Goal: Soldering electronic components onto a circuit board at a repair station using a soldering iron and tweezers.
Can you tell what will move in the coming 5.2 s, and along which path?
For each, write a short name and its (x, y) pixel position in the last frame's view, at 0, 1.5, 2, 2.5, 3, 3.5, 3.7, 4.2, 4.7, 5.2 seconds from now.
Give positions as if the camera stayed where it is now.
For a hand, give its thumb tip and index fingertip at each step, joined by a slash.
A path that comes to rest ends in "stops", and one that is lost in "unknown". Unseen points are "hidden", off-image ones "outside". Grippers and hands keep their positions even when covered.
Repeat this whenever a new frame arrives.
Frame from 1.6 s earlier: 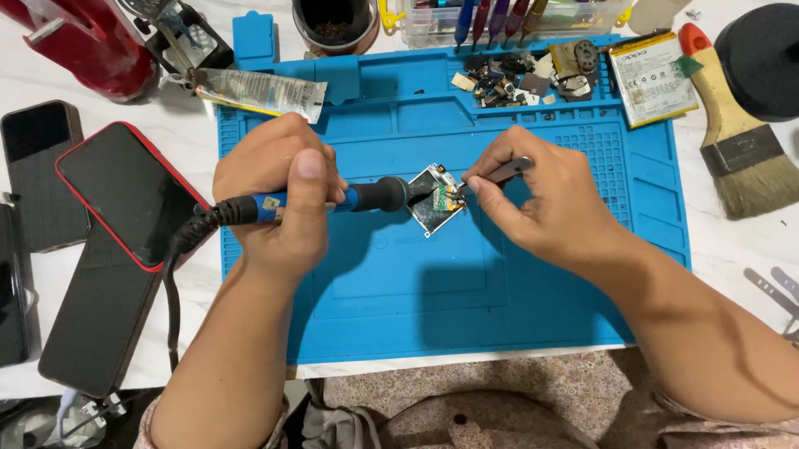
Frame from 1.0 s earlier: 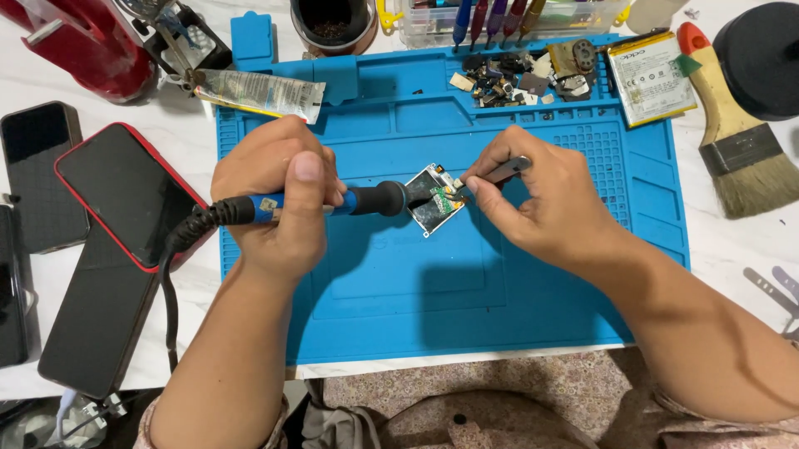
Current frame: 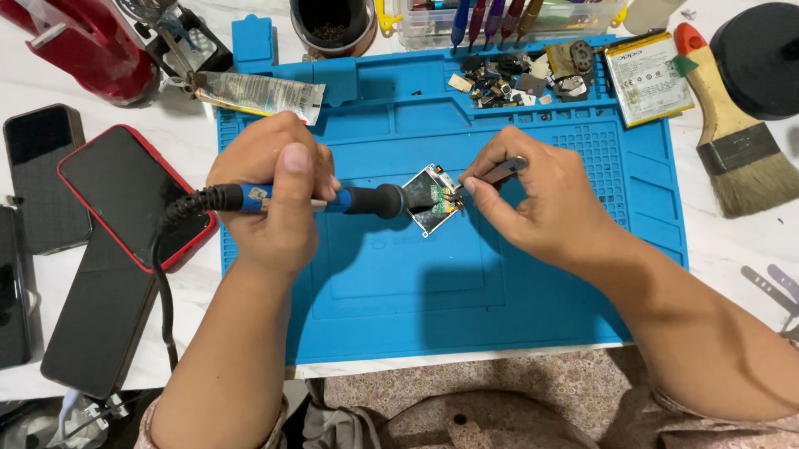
left hand: (293, 143)/(325, 200) (303, 152)/(332, 205) (311, 162)/(334, 213) (309, 158)/(332, 209) (310, 157)/(334, 212) (303, 161)/(327, 212) (314, 161)/(336, 211) (308, 161)/(329, 214) stops

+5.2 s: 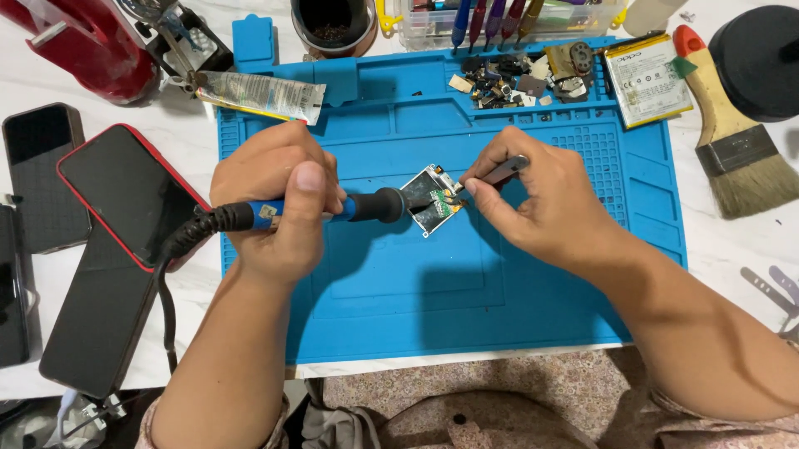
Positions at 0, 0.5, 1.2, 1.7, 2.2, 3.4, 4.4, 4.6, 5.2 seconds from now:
left hand: (309, 161)/(331, 212) (313, 160)/(336, 212) (310, 165)/(332, 215) (317, 169)/(337, 216) (319, 165)/(340, 218) (323, 177)/(338, 223) (294, 166)/(321, 218) (313, 173)/(326, 222) (322, 180)/(337, 226)

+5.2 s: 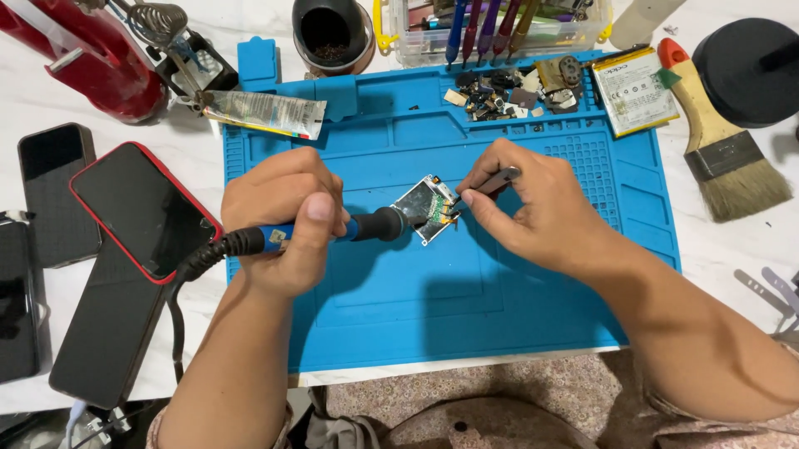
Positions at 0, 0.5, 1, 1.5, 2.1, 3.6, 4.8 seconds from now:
blue and black soldering iron: (338, 231) (328, 227) (331, 230) (339, 232) (327, 223) (295, 173) (305, 180)
left hand: (324, 191)/(338, 234) (311, 186)/(328, 230) (314, 190)/(332, 234) (323, 192)/(338, 235) (307, 178)/(323, 228) (238, 109)/(272, 161) (259, 117)/(288, 168)

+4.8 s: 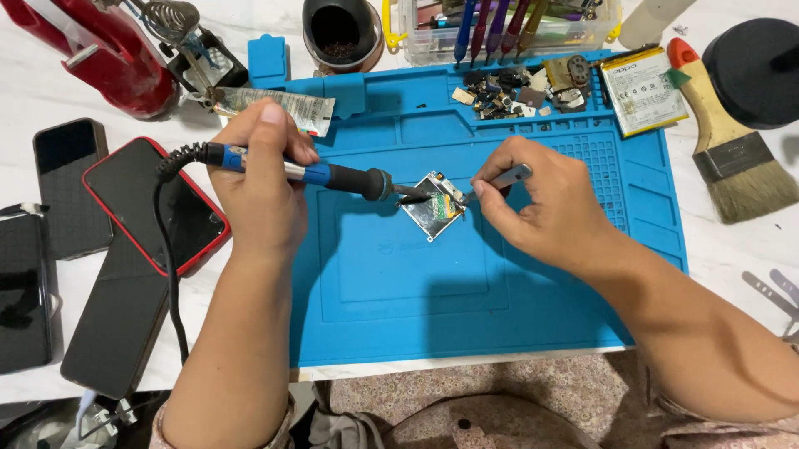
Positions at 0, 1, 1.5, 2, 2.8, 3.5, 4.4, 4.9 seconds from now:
blue and black soldering iron: (317, 173) (263, 134) (299, 112) (292, 109) (267, 119) (276, 95) (316, 156) (312, 159)
left hand: (274, 111)/(301, 161) (200, 114)/(232, 132) (319, 89)/(315, 103) (314, 90)/(306, 101) (268, 101)/(273, 123) (286, 88)/(282, 87) (255, 83)/(299, 132) (257, 80)/(297, 132)
right hand: (480, 186)/(484, 181) (468, 188)/(469, 175) (469, 189)/(469, 177) (469, 189)/(469, 177) (469, 191)/(472, 177) (471, 189)/(472, 176) (475, 178)/(486, 179) (465, 187)/(471, 193)

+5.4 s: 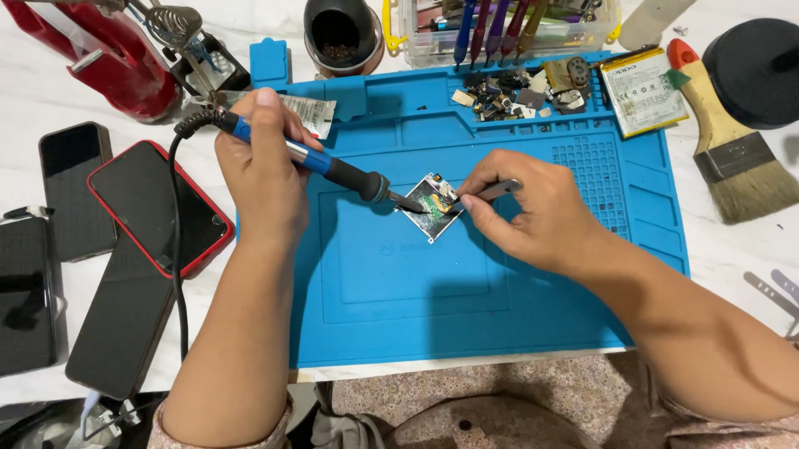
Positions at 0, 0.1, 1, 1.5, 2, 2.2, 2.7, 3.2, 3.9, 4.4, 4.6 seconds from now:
blue and black soldering iron: (315, 161) (315, 161) (302, 155) (316, 163) (314, 161) (313, 161) (312, 161) (309, 159) (307, 159) (300, 156) (272, 140)
left hand: (266, 88)/(298, 134) (266, 86)/(300, 134) (243, 85)/(285, 129) (263, 92)/(299, 137) (261, 90)/(300, 137) (259, 89)/(298, 137) (259, 88)/(298, 135) (252, 88)/(292, 135) (245, 89)/(288, 134) (230, 92)/(281, 131) (193, 110)/(241, 131)

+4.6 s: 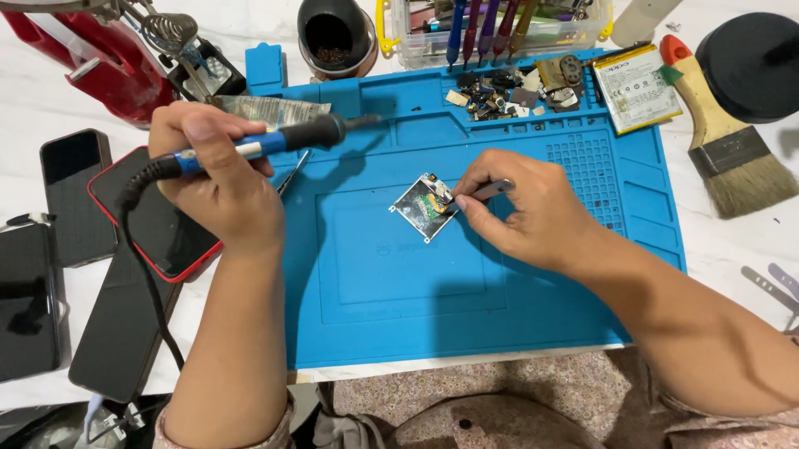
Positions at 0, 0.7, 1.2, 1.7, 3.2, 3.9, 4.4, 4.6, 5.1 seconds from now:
blue and black soldering iron: (265, 143) (291, 107) (248, 119) (257, 146) (300, 168) (302, 168) (305, 171) (306, 173) (312, 177)
left hand: (185, 115)/(234, 135) (307, 96)/(306, 96) (193, 120)/(225, 123) (163, 113)/(232, 140) (246, 103)/(286, 152) (247, 104)/(289, 149) (252, 108)/(295, 153) (256, 108)/(295, 155) (263, 112)/(303, 161)

